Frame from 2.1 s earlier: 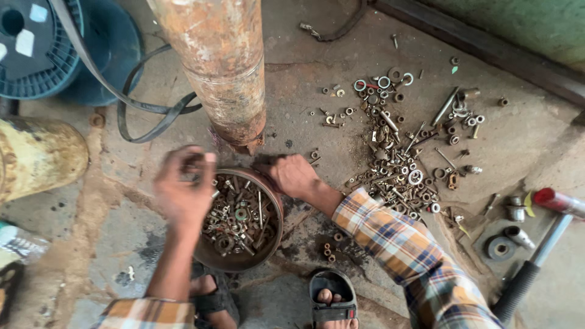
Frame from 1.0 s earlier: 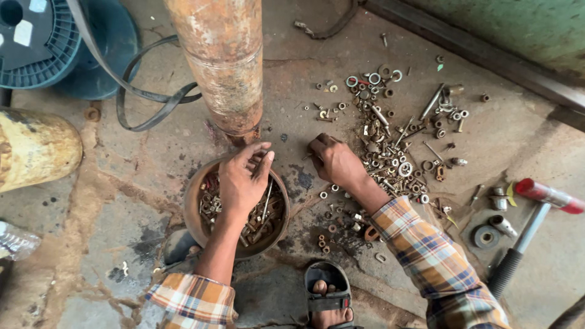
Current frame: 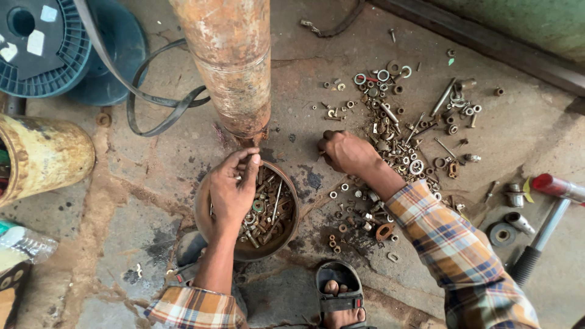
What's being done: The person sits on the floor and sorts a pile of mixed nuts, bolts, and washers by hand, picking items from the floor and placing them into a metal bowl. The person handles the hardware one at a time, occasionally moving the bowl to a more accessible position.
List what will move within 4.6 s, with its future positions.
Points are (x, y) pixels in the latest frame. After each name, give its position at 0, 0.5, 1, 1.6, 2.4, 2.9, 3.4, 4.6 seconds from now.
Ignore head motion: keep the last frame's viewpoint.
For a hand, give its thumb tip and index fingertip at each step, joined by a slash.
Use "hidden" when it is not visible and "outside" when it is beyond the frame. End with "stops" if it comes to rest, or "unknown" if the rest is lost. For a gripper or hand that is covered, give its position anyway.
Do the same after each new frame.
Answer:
left hand: (259, 160)/(258, 151) (251, 151)/(249, 144) (314, 118)/(316, 108) (336, 94)/(331, 87) (340, 105)/(340, 102) (347, 117)/(346, 110) (341, 123)/(343, 116) (330, 127)/(336, 130)
right hand: (338, 149)/(337, 148) (295, 203)/(291, 194) (344, 119)/(335, 106) (346, 117)/(345, 100) (357, 92)/(358, 86) (380, 102)/(379, 94) (366, 111)/(367, 105) (382, 144)/(384, 137)

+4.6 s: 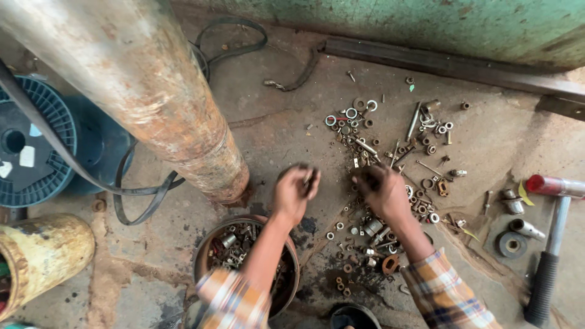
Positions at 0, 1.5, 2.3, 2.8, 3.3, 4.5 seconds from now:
left hand: (304, 172)/(310, 174) (293, 203)/(288, 207) (290, 200)/(287, 205) stops
right hand: (356, 178)/(357, 170) (353, 78)/(356, 69) (359, 154)/(360, 148) (367, 156)/(368, 148) (428, 112)/(439, 106) (423, 163)/(426, 157)

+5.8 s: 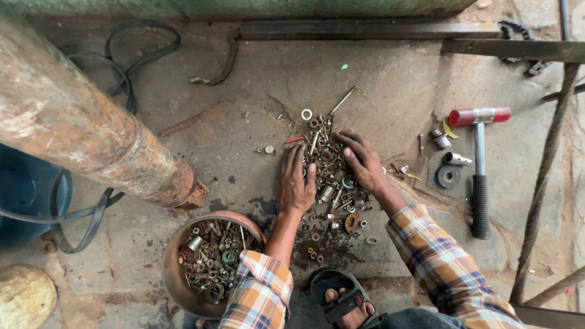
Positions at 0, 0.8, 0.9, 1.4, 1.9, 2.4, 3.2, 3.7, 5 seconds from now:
handful of nuts, bolts and washers: (327, 178) (337, 190) (335, 191) (289, 220) (207, 259) hidden hidden hidden hidden
handful of nuts, bolts and washers: hidden hidden hidden hidden (331, 223) (331, 223) (348, 214) (339, 220) hidden
left hand: (311, 162)/(300, 142) (310, 175)/(328, 164) (309, 176)/(326, 166) (264, 207)/(276, 199) (191, 262)/(197, 253) (311, 231)/(289, 208) (330, 212)/(332, 195) (312, 203)/(326, 198) (315, 257)/(308, 241)
right hand: (345, 149)/(338, 133) (366, 170)/(349, 160) (363, 172)/(347, 162) (323, 200)/(301, 190) (243, 269)/(231, 252) (363, 216)/(368, 195) (366, 210)/(355, 195) (356, 210)/(343, 202) (327, 229)/(324, 208)

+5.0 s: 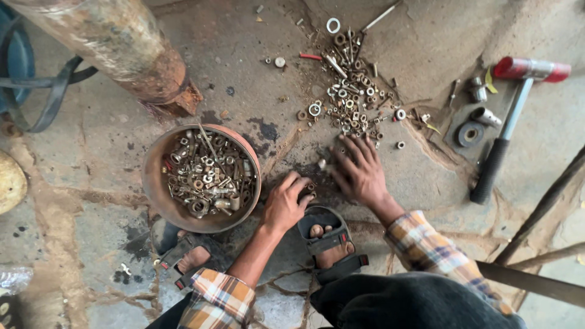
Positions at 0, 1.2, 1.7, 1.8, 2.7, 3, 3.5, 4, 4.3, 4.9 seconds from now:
rusty oval flange gasket: (340, 165) (340, 165) (340, 165) (340, 165) (340, 165) (340, 161) (308, 142) hidden hidden hidden
small bunch of nuts and bolts: (307, 191) hidden (301, 182) (298, 183) (321, 170) (327, 163) (323, 159) (320, 154) (318, 152) (321, 155)
left hand: (313, 198)/(308, 181) (321, 190)/(315, 180) (309, 185)/(310, 181) (303, 181)/(308, 174) (331, 170)/(330, 162) (342, 164)/(337, 159) (327, 161)/(327, 151) (324, 154)/(326, 149) (324, 154)/(325, 153) (336, 159)/(336, 158)
right hand: (331, 173)/(333, 148) (365, 173)/(363, 164) (351, 195)/(350, 192) (362, 190)/(357, 190) (364, 178)/(370, 163) (354, 175)/(361, 157) (354, 171)/(365, 166) (397, 178)/(383, 178) (367, 171)/(370, 161) (367, 180)/(367, 169)

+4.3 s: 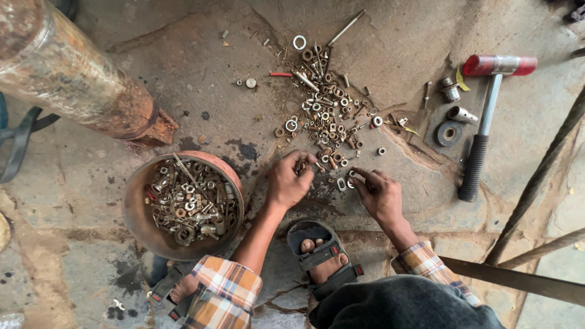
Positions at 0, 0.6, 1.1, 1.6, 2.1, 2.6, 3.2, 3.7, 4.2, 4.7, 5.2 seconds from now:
small bunch of nuts and bolts: (302, 166) (304, 170) (308, 180) (308, 199) (280, 194) (309, 159) (299, 165) (275, 200) (183, 206) hidden hidden
left hand: (308, 168)/(309, 167) (318, 172)/(319, 171) (306, 174)/(313, 167) (302, 180)/(319, 185) (277, 174)/(290, 177) (322, 156)/(315, 153) (315, 162)/(316, 164) (274, 177)/(285, 178) (164, 195)/(177, 189) (248, 151)/(246, 145) (274, 141)/(276, 123)
right hand: (352, 181)/(354, 170) (353, 191)/(352, 179) (350, 190)/(357, 186) (321, 209)/(321, 197) (333, 188)/(333, 186) (332, 164)/(334, 151) (338, 166)/(343, 154) (328, 163)/(329, 156) (317, 168)/(320, 156) (277, 156)/(270, 141) (303, 144)/(299, 127)

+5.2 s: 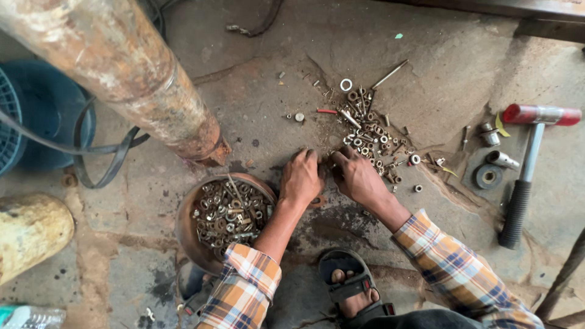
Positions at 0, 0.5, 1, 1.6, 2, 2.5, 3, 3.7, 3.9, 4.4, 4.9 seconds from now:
left hand: (308, 168)/(311, 151) (307, 114)/(303, 106) (270, 106)/(277, 100) (294, 112)/(295, 107) (311, 128)/(310, 124) (306, 139)/(316, 136) (264, 189)/(274, 196) (322, 171)/(333, 176) (320, 172)/(336, 180) (254, 202)/(248, 196) (271, 189)/(266, 188)
right hand: (337, 173)/(334, 158) (369, 108)/(364, 109) (347, 80)/(350, 78) (341, 88)/(342, 85) (396, 126)/(391, 131) (352, 136)/(346, 140) (336, 120)/(339, 109) (354, 162)/(354, 152) (338, 187)/(339, 176) (346, 161)/(350, 148) (342, 146)/(353, 116)

